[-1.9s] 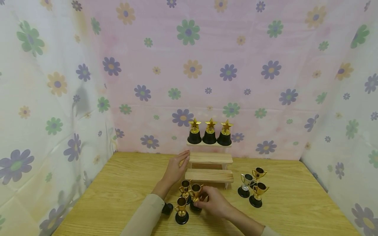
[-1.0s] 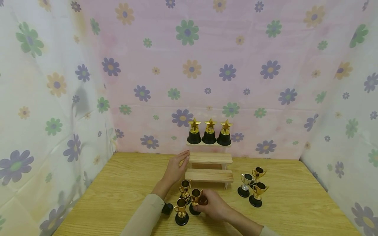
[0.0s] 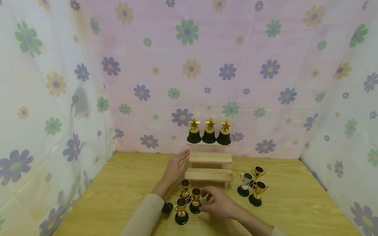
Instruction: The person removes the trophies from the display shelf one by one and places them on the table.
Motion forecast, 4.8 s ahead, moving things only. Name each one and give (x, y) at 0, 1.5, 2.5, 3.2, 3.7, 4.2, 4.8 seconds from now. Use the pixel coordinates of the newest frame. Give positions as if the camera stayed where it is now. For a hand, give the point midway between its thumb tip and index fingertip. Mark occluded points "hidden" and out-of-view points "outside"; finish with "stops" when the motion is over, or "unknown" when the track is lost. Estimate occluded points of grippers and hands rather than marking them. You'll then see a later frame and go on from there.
right hand: (195, 203) (226, 152) (224, 135) (221, 135) (221, 134) (221, 136) (222, 138)

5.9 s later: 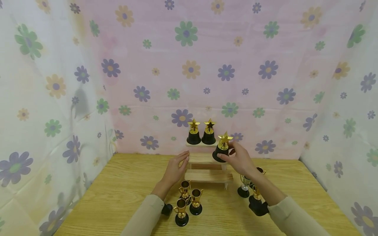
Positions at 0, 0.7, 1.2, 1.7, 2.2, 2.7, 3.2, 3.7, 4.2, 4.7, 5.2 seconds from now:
gold star trophy with black base: (223, 147) (219, 161) (218, 168) (218, 173) (216, 178) (214, 181) (210, 188) (206, 190) stops
right hand: (218, 149) (215, 160) (214, 168) (213, 173) (211, 181) (209, 184) (205, 189) (201, 193) (199, 194) stops

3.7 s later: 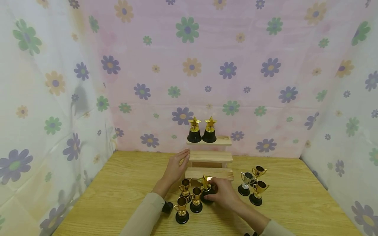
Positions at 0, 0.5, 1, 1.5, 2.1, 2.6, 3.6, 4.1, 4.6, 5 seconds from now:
right hand: (201, 192) (199, 193) (198, 193) (200, 195) (216, 186) (220, 175) (216, 139) (214, 134) (209, 133) (208, 133)

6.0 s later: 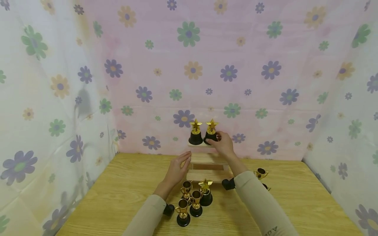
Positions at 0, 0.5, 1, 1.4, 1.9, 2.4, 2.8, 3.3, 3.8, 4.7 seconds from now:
gold star trophy with black base: (211, 132) (211, 133) (213, 132) (217, 134) (221, 142) (226, 148) (228, 154) (226, 170) (225, 179) (220, 196)
right hand: (207, 136) (207, 135) (209, 135) (214, 138) (217, 147) (221, 153) (224, 158) (222, 172) (221, 181) (214, 198)

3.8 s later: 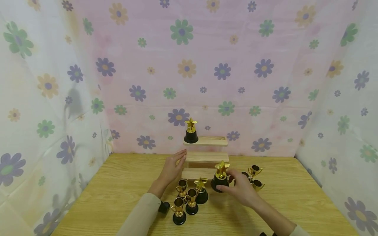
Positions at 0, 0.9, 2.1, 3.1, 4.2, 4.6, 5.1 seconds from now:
gold star trophy with black base: (220, 177) (215, 194) (210, 205) stops
right hand: (216, 179) (209, 196) (205, 208) (209, 209) (221, 181) (218, 165) (211, 145)

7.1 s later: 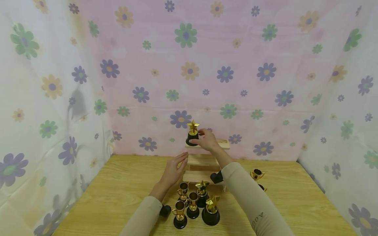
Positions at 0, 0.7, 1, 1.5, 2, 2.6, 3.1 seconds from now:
gold star trophy with black base: (193, 134) (193, 134) (193, 135) (194, 134) (198, 132) (206, 138) (212, 145)
right hand: (190, 136) (188, 138) (187, 139) (189, 136) (193, 136) (201, 142) (206, 150)

